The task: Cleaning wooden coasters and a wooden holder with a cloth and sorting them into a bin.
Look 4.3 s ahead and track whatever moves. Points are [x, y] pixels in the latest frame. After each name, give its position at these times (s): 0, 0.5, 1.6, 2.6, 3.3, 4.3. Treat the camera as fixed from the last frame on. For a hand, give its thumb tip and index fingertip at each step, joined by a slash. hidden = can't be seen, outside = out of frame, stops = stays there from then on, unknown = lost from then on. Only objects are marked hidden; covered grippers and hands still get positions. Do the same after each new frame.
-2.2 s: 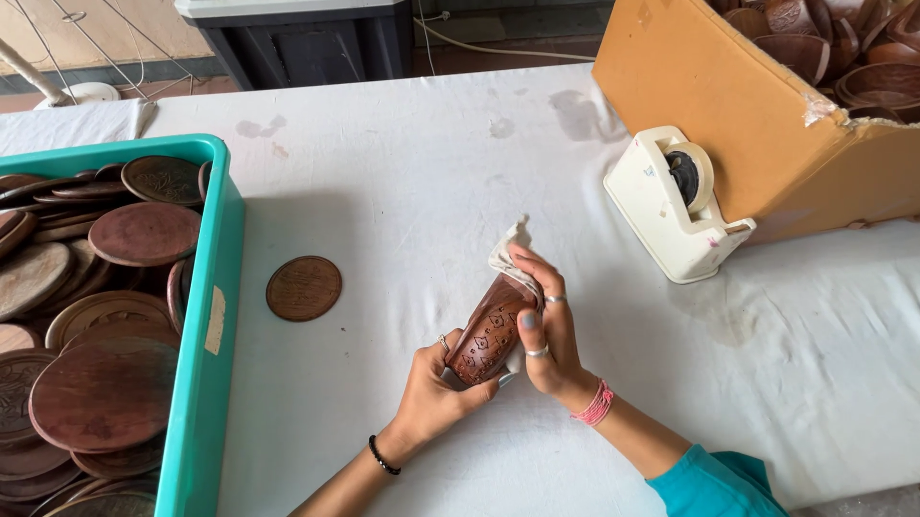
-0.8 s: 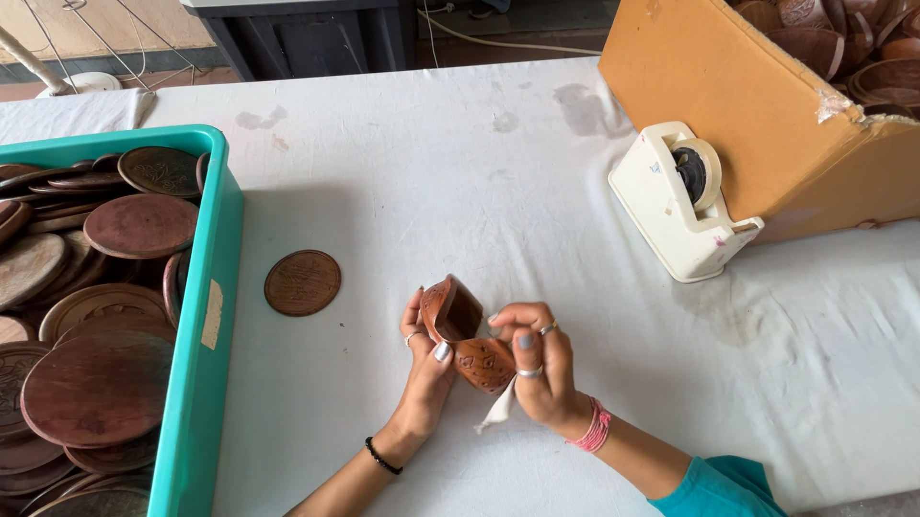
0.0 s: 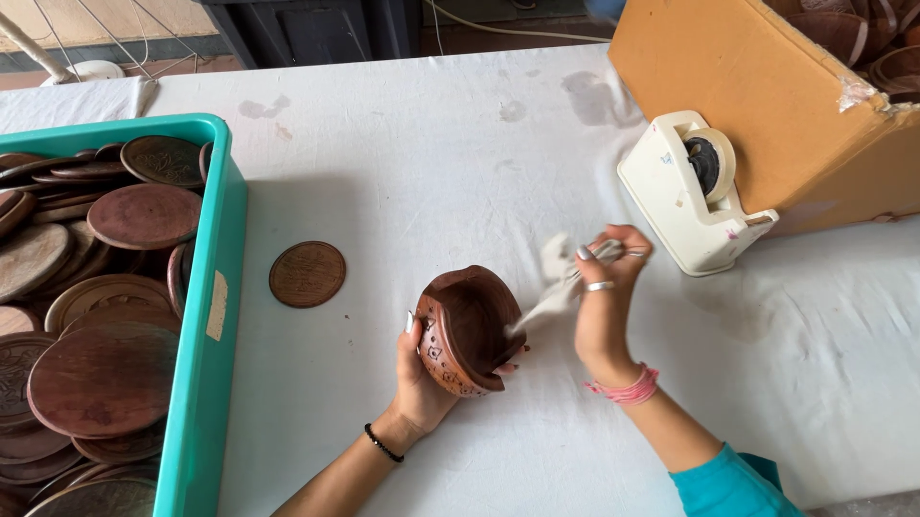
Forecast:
carved wooden coaster holder: [469, 330] [477, 342] [478, 333] [456, 315] stops
white cleaning cloth: [561, 276] [494, 263] [548, 260] [473, 259] [476, 312] [466, 380]
left hand: [418, 317]/[490, 302] [437, 328]/[496, 322] [430, 313]/[498, 301] [415, 286]/[478, 294] [417, 288]/[479, 286] [422, 300]/[477, 293]
right hand: [589, 257]/[595, 236] [495, 308]/[498, 285] [545, 260]/[578, 234] [481, 312]/[462, 291] [498, 323]/[481, 299] [489, 338]/[469, 334]

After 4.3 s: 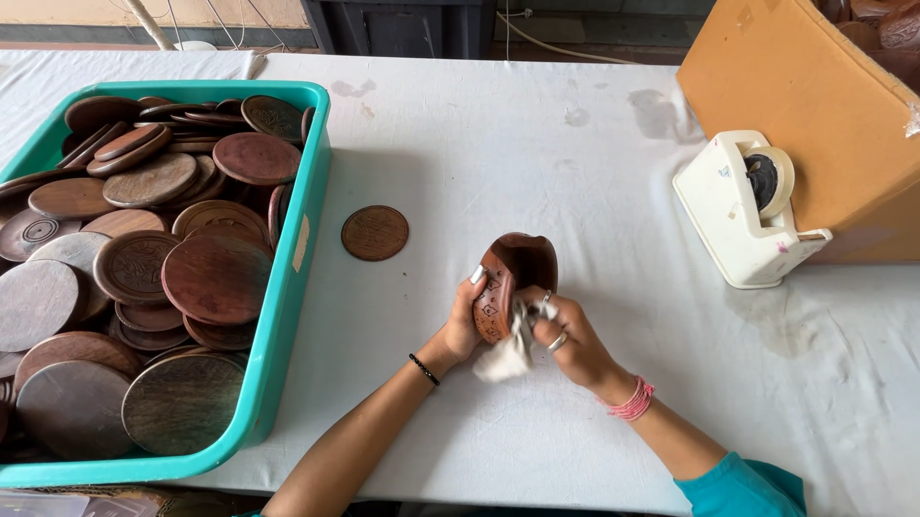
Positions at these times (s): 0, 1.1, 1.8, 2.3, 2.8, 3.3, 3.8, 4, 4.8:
carved wooden coaster holder: [515, 284] [509, 288] [540, 280] [540, 280] [540, 280] [540, 280] [550, 267] [592, 249] [628, 251]
white cleaning cloth: [510, 349] [568, 310] [599, 305] [602, 303] [605, 305] [588, 260] [505, 333] [550, 288] [546, 316]
brown engraved wooden coaster: [375, 233] [375, 233] [380, 232] [481, 243] [542, 277] [533, 261] [481, 234] [491, 239] [512, 277]
left hand: [478, 274]/[525, 279] [459, 251]/[487, 264] [415, 249]/[346, 209] [503, 277]/[442, 198] [554, 316]/[515, 228] [505, 249]/[537, 236] [438, 220]/[508, 211] [448, 224]/[513, 217] [533, 302]/[500, 234]
right hand: [537, 313]/[517, 310] [555, 288]/[572, 311] [590, 252]/[607, 285] [598, 248]/[608, 280] [599, 248]/[609, 280] [599, 259]/[606, 232] [525, 334]/[516, 291] [559, 302]/[563, 263] [540, 330]/[558, 289]

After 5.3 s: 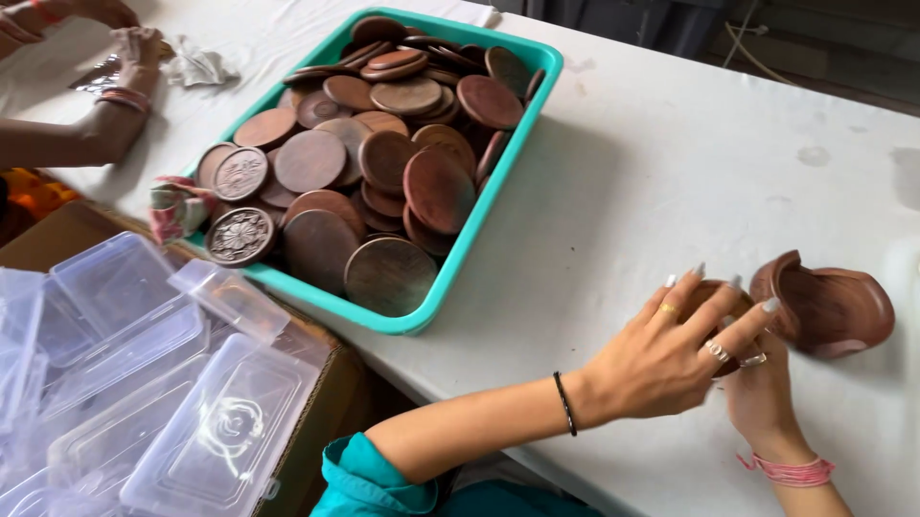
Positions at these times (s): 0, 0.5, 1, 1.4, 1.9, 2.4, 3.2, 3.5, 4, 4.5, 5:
brown engraved wooden coaster: [714, 319] [687, 331] [692, 332] [687, 332] [680, 328] [675, 343] hidden hidden hidden hidden hidden
glossy brown engraved coaster: hidden hidden hidden hidden [322, 104] [706, 286] [679, 315] [680, 315] [683, 313] [705, 314] [707, 318]
small dark carved coaster: hidden hidden hidden hidden [286, 136] [609, 310] [598, 315] [601, 317] [601, 318] [605, 295] [583, 277]
left hand: [714, 373]/[745, 308] [338, 136]/[348, 134] [343, 147]/[321, 112] [340, 206]/[332, 126] [314, 108]/[317, 87] [657, 266]/[655, 263] [643, 291]/[642, 280] [651, 295]/[646, 281] [644, 292]/[644, 281] [620, 245]/[639, 263] [585, 238]/[592, 228]
right hand: [755, 330]/[719, 318] [709, 325]/[690, 321] [709, 327]/[685, 325] [704, 326]/[680, 327] [699, 324]/[676, 324] [704, 321]/[683, 311] [685, 329]/[681, 310] [691, 327]/[689, 303] [697, 324]/[691, 303] [724, 323]/[718, 296] [730, 325]/[720, 300]

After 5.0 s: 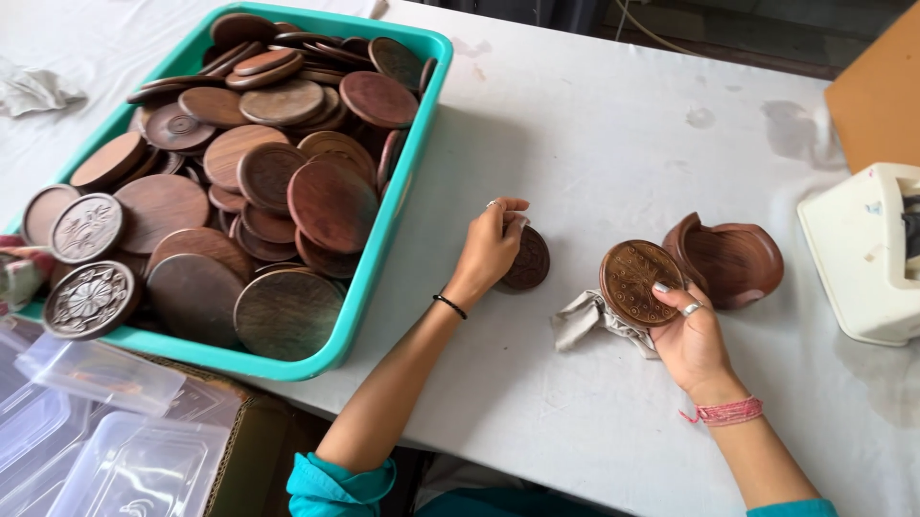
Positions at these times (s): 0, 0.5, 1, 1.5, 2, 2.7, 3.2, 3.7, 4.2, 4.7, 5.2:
reddish wooden coaster: hidden hidden hidden hidden hidden hidden hidden hidden [197, 110] [593, 219] [615, 283]
left hand: [517, 220]/[522, 208] [349, 121]/[327, 99] [285, 103]/[240, 78] [244, 116]/[225, 108] [214, 169]/[170, 161] [216, 205]/[201, 197] [191, 221]/[189, 198] [182, 154]/[189, 124] [147, 71]/[152, 34] [556, 180]/[567, 165] [607, 245]/[621, 234]
right hand: [663, 287]/[651, 264] [657, 287]/[646, 267] [655, 288]/[643, 269] [653, 288]/[642, 269] [654, 286]/[642, 267] [651, 286]/[640, 267] [651, 289]/[641, 269] [648, 291]/[638, 271] [648, 291]/[639, 271] [652, 287]/[641, 265] [642, 289]/[634, 261]

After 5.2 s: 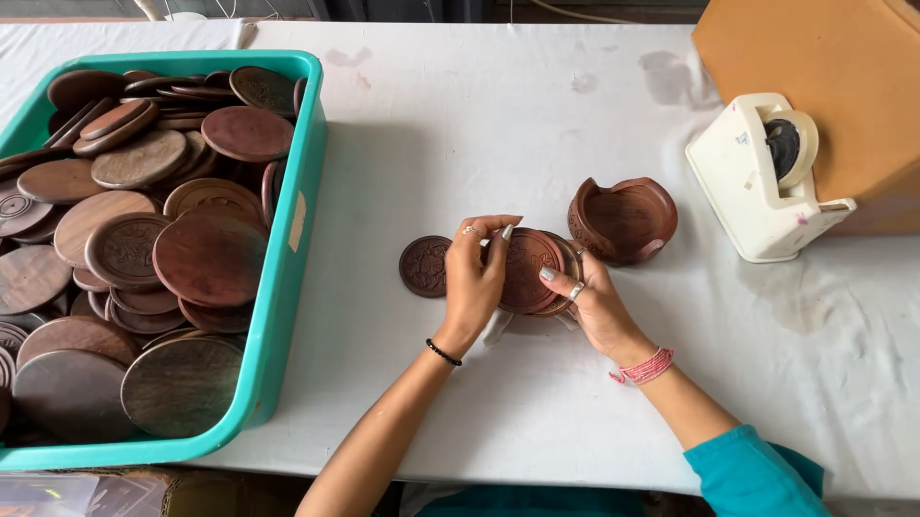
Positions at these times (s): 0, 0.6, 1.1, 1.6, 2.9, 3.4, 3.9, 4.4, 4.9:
brown engraved wooden coaster: [558, 284] hidden hidden [513, 225] hidden hidden hidden hidden hidden
glossy brown engraved coaster: [558, 269] hidden hidden [508, 226] [479, 239] [492, 233] [506, 227] [503, 227] hidden
reddish wooden coaster: [523, 270] [545, 272] [556, 277] [500, 228] [472, 242] [493, 231] [497, 226] [494, 226] [482, 233]
brown floral carved coaster: hidden hidden hidden hidden [425, 159] [219, 165] [250, 195] hidden hidden
large plain maroon coaster: [247, 134] [247, 134] [247, 134] [247, 134] [247, 134] [247, 134] [244, 110] [189, 197] [202, 193]
olive-brown wooden coaster: [263, 90] [263, 90] [263, 90] [263, 90] [263, 90] [263, 90] [263, 90] [263, 90] [271, 69]
left hand: [506, 235]/[517, 221] [564, 326]/[536, 211] [547, 317]/[555, 225] [546, 258]/[490, 189] [472, 208]/[484, 199] [516, 241]/[513, 227] [521, 215]/[497, 209] [521, 226]/[496, 210] [493, 228]/[495, 222]
right hand: [549, 270]/[540, 244] [568, 262]/[550, 239] [562, 276]/[555, 237] [509, 226]/[507, 194] [454, 150]/[451, 140] [227, 140]/[235, 143] [257, 133]/[264, 114] [195, 151]/[203, 173] [267, 89]/[286, 70]

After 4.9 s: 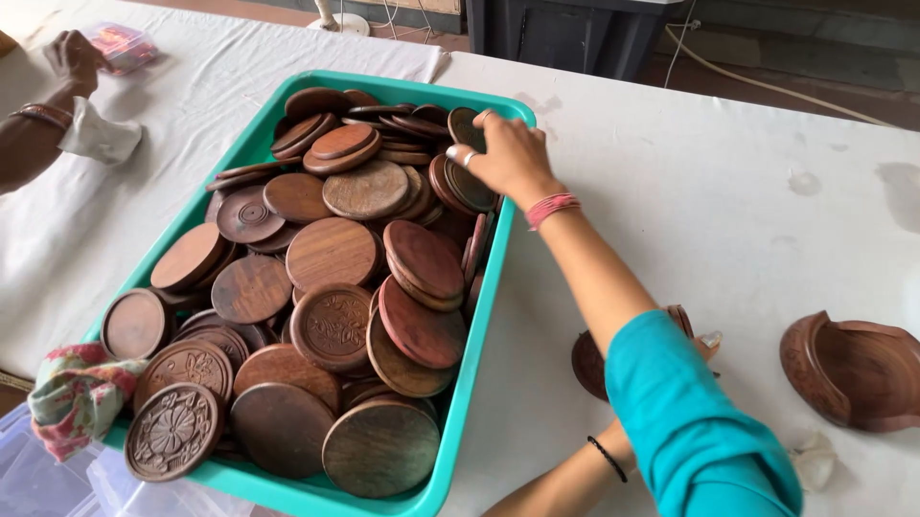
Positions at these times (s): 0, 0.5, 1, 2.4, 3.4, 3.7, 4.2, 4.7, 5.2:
white cleaning cloth: [811, 462] [811, 462] [811, 462] [671, 450] [655, 421] [739, 439] [670, 383] [710, 387] [758, 388]
brown engraved wooden coaster: hidden hidden [639, 350] [675, 350] [556, 282] [552, 279] hidden hidden hidden
glossy brown engraved coaster: hidden hidden hidden [667, 349] [549, 280] [545, 277] [562, 298] [579, 321] [599, 346]
small dark carved coaster: [594, 365] [594, 365] [594, 365] [594, 365] [594, 365] [574, 359] [510, 416] stops
reddish wooden coaster: [657, 346] [643, 351] [629, 356] [655, 348] [544, 280] [541, 277] [599, 321] [597, 325] [673, 359]
olive-brown wooden coaster: [469, 129] [465, 115] [742, 314] [688, 354] [567, 283] [562, 279] hidden hidden hidden
left hand: [670, 344]/[661, 328] [678, 354]/[669, 337] [629, 312]/[657, 301] [697, 400]/[670, 296] [583, 313]/[546, 235] [578, 301]/[529, 230] [616, 357]/[597, 274] [619, 362]/[591, 283] [658, 336]/[686, 319]
right hand: [457, 146]/[477, 129] [500, 115]/[504, 112] [780, 340]/[782, 320] [661, 394]/[672, 361] [653, 392]/[664, 368] [581, 415]/[592, 353] [648, 442]/[654, 390] [733, 465]/[699, 383] [762, 395]/[783, 374]

